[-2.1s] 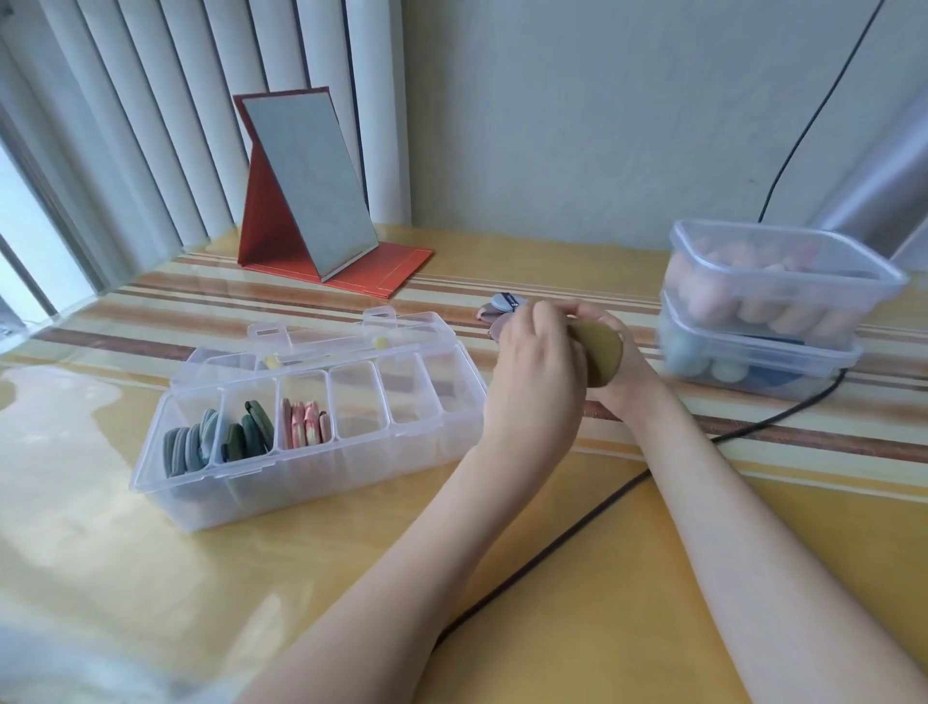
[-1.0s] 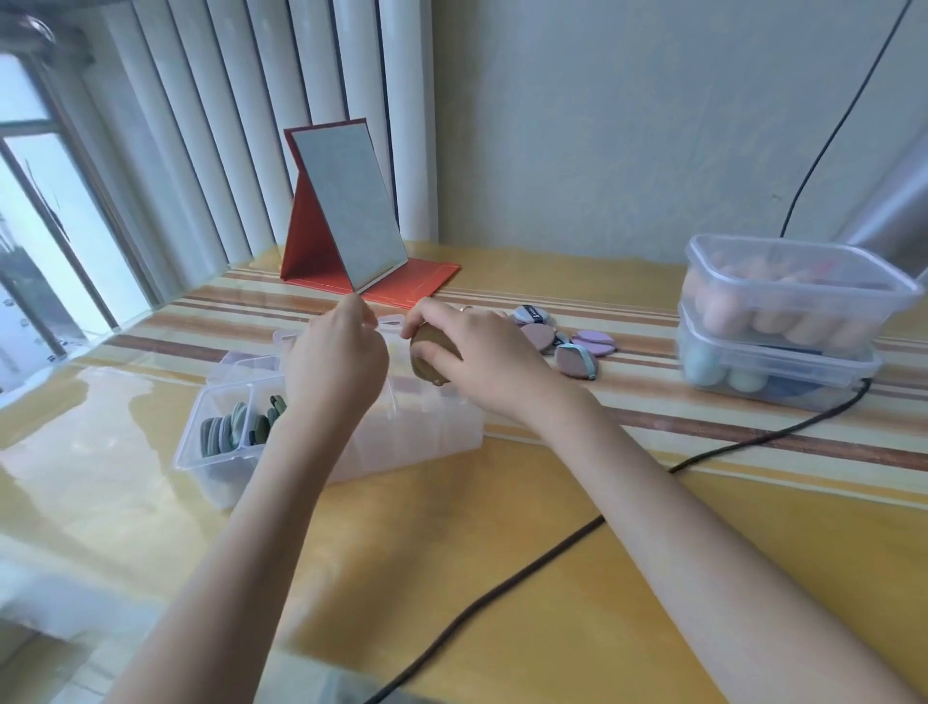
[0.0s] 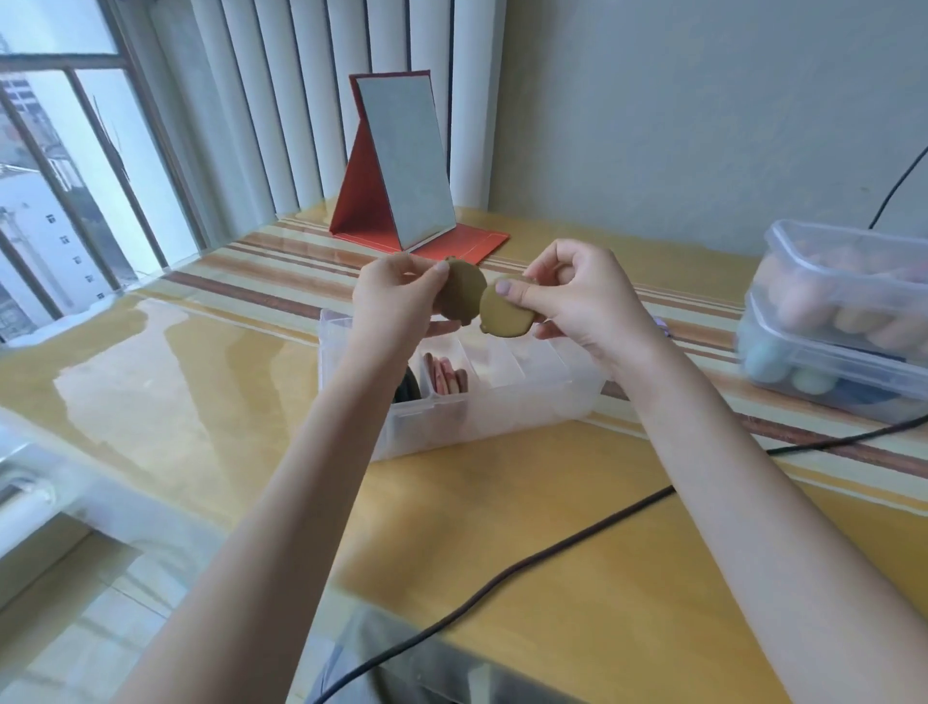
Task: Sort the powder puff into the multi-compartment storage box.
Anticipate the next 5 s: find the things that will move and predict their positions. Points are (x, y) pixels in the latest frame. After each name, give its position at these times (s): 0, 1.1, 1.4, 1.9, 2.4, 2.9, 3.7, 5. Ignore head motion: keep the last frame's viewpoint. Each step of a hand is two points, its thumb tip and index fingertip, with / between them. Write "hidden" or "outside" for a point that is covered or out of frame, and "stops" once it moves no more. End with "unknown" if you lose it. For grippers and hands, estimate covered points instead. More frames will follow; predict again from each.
olive powder puffs: (486, 300) (493, 311) (507, 330) (500, 343) (490, 373) stops
left hand: (443, 266)/(444, 281) (475, 278)/(472, 281) (482, 268)/(487, 268) (472, 286)/(476, 304) (458, 284)/(476, 274) (451, 286)/(469, 284) (474, 306)/(482, 330) (523, 289)/(524, 252)
right hand: (496, 283)/(528, 279) (482, 297)/(495, 305) (497, 317)/(513, 303) (500, 308)/(507, 310) (485, 348)/(495, 351) (475, 347)/(485, 357) (492, 329)/(486, 362) (582, 322)/(577, 304)

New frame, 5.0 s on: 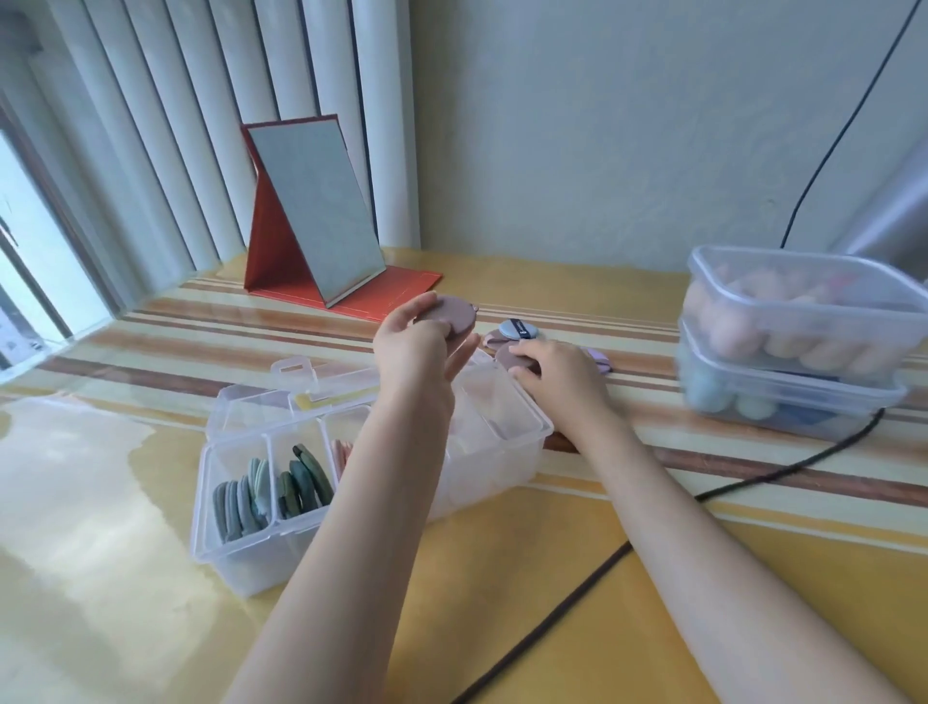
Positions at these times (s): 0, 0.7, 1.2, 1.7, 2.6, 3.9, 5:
mauve powder puff: (451, 315) (443, 308) (423, 315) (423, 317) (429, 319) (417, 301) (394, 335)
mauve powder puff with ribbon: (515, 357) (472, 310) (444, 312) (446, 316) (450, 318) (434, 337) (399, 374)
dusty pink powder puff: hidden hidden hidden (501, 350) (501, 346) (450, 308) (444, 441)
gray-blue puff with black ribbon: (516, 331) (516, 331) (523, 332) (530, 333) (533, 375) (533, 375) hidden
left hand: (447, 344)/(444, 302) (472, 304)/(450, 290) (453, 330)/(418, 295) (457, 333)/(421, 299) (454, 337)/(422, 299) (448, 337)/(431, 273) (400, 337)/(415, 304)
right hand: (520, 365)/(513, 345) (483, 281)/(485, 290) (490, 337)/(491, 334) (534, 310)/(524, 317) (484, 343)/(486, 349) (445, 284)/(462, 280) (434, 364)/(443, 402)

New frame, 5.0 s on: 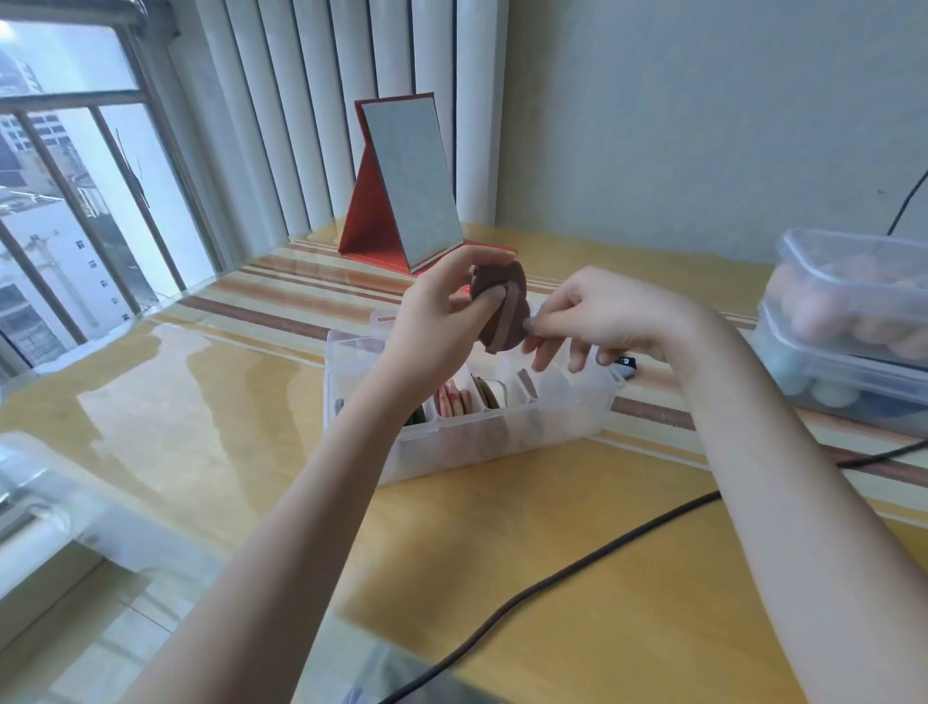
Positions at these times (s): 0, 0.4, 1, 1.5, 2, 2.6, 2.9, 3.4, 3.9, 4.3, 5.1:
mauve powder puff: (490, 287) (492, 277) (497, 292) (525, 304) (550, 307) (536, 369) (535, 380) (531, 380) (537, 379) stops
mauve powder puff with ribbon: (502, 314) (527, 309) (536, 381) stops
left hand: (495, 290)/(512, 260) (491, 277)/(502, 254) (475, 279)/(498, 258) (506, 284)/(482, 283) (535, 321)/(539, 369) (510, 297)/(505, 348) (517, 309)/(512, 358) (514, 315)/(514, 360) (522, 336)/(512, 355) (511, 339)/(518, 324) (522, 342)/(532, 337)
right hand: (520, 319)/(525, 353) (518, 294)/(553, 306) (516, 321)/(547, 361) (522, 279)/(544, 296) (550, 279)/(569, 294) (514, 358)/(550, 374) (515, 372)/(527, 371) (530, 391)/(539, 391) (533, 379)/(543, 373) (514, 359)/(558, 366) (556, 319)/(549, 346)

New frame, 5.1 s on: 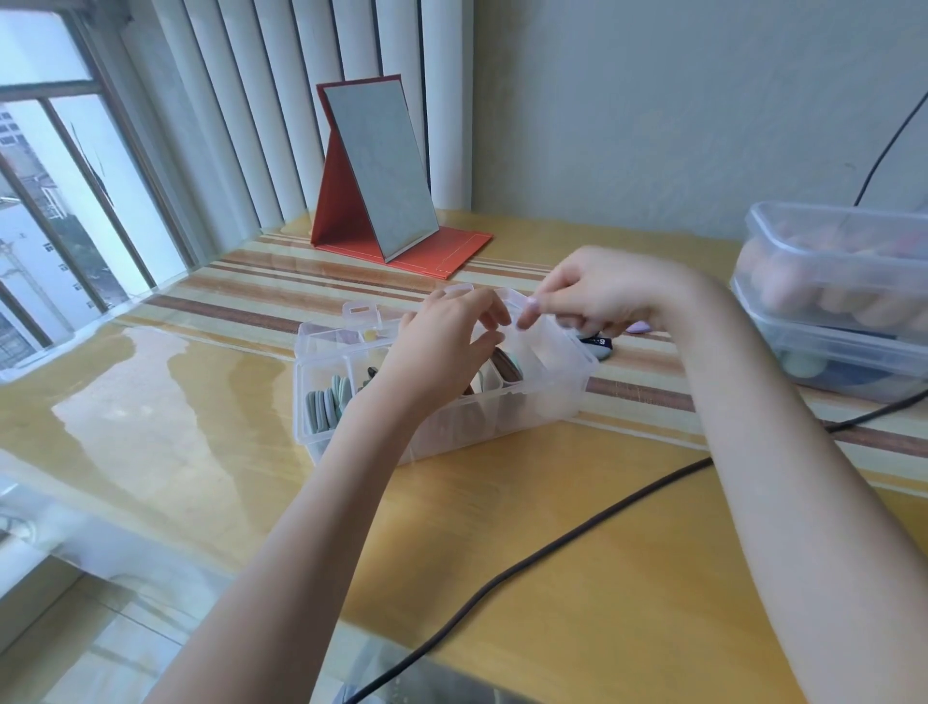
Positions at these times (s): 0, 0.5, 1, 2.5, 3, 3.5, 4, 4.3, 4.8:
lavender powder puff: (637, 328) (637, 328) hidden (622, 319) (602, 318) (545, 323) (542, 388) hidden hidden
gray-blue puff with black ribbon: hidden hidden (586, 300) (514, 256) (509, 252) (466, 249) (485, 256) (538, 281) (525, 268)
gray-blue puff with black ribbon: (597, 345) (590, 337) (584, 330) (525, 257) (521, 254) (485, 255) (501, 262) (549, 289) (541, 277)
left hand: (496, 326)/(506, 321) (531, 285)/(565, 282) (516, 287)/(541, 280) (528, 246)/(529, 276) (524, 245)/(523, 263) (482, 239)/(482, 247) (498, 247)/(497, 260) (547, 275)/(535, 290) (528, 249)/(528, 271)
right hand: (528, 302)/(523, 330) (563, 330)/(548, 313) (578, 304)/(565, 304) (621, 322)/(614, 314) (589, 321)/(596, 306) (541, 324)/(533, 302) (526, 325)/(535, 352) (550, 319)/(547, 334) (534, 280)/(539, 266)

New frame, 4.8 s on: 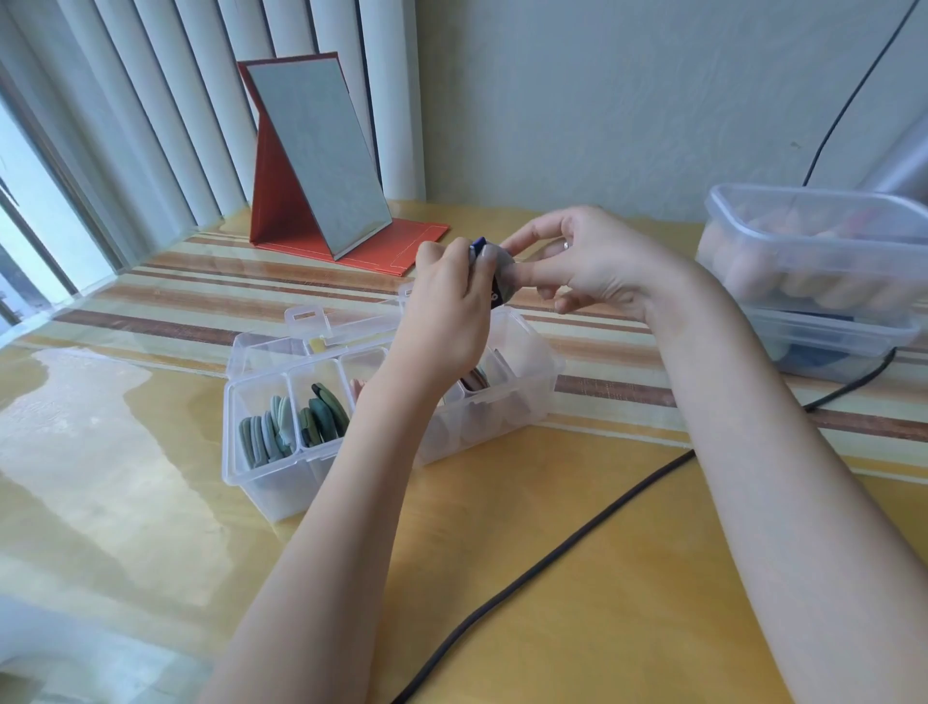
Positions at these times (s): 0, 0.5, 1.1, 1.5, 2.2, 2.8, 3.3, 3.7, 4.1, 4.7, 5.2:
clear compartment box with yellow handle: (389, 405) (389, 405) (389, 405) (389, 405) (389, 405) (389, 405) (389, 405) (389, 405) (389, 405) (406, 387) (465, 400)
gray-blue puff with black ribbon: (483, 264) (450, 250) (480, 273) (511, 284) (537, 327) (534, 332) (532, 361) (523, 364) (523, 364) (523, 364) hidden
gray-blue puff with black ribbon: (500, 273) (519, 349) (528, 356) (528, 356) (528, 356) (528, 356) (528, 356) (528, 356) (528, 356) (528, 356) hidden
left hand: (484, 243)/(487, 266) (450, 237)/(452, 256) (452, 252)/(471, 252) (496, 253)/(489, 246) (518, 306)/(514, 356) (517, 333)/(504, 364) (500, 331)/(504, 329) (486, 306)/(505, 318) (450, 288)/(482, 276) (187, 277)/(246, 284) (378, 309)/(388, 349)
right hand: (492, 278)/(498, 261) (528, 325)/(524, 319) (515, 294)/(516, 322) (510, 280)/(521, 267) (525, 311)/(537, 318) (513, 319)/(536, 323) (513, 345)/(527, 335) (516, 340)/(514, 321) (502, 268)/(509, 285) (570, 225)/(505, 251) (566, 320)/(586, 343)

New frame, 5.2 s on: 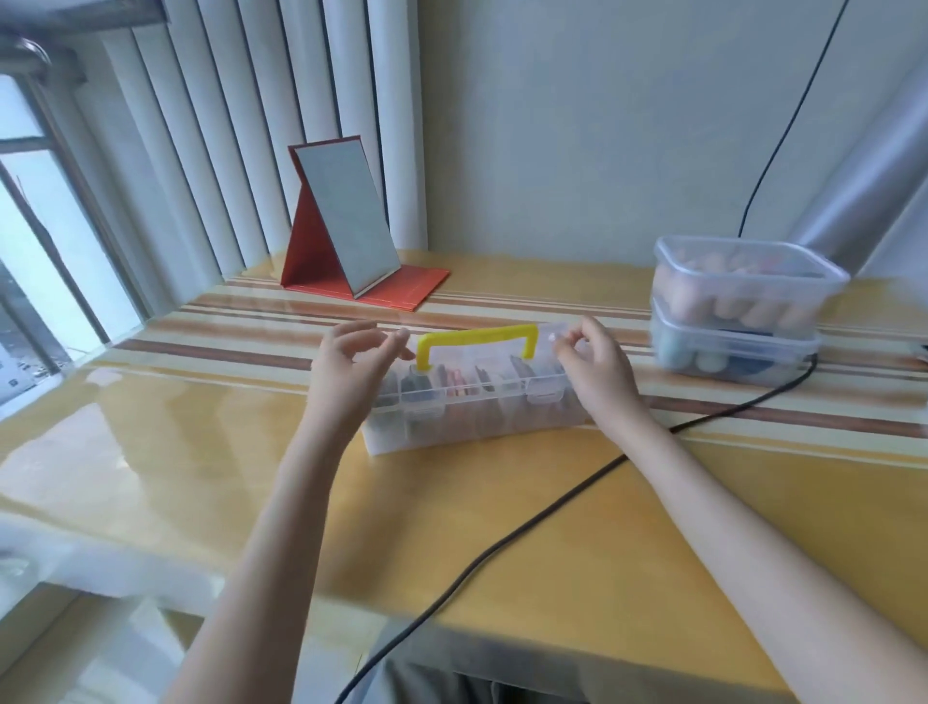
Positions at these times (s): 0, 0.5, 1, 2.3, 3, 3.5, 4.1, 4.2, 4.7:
clear compartment box with yellow handle: (476, 392) (473, 390) (472, 388) (470, 369) (480, 349) (512, 278) (510, 267) stops
left hand: (409, 327)/(416, 356) (432, 407)/(392, 358) (429, 418)/(397, 354) (426, 381)/(377, 334) (435, 357)/(365, 317) (473, 287)/(425, 264) (484, 282)/(433, 256) (483, 296)/(435, 271) (666, 272)/(630, 253)
right hand: (550, 337)/(566, 354) (524, 395)/(536, 336) (524, 405)/(529, 341) (487, 382)/(489, 316) (556, 322)/(585, 303) (576, 269)/(573, 271) (574, 266)/(583, 245) (570, 280)/(584, 250) (687, 295)/(698, 261)

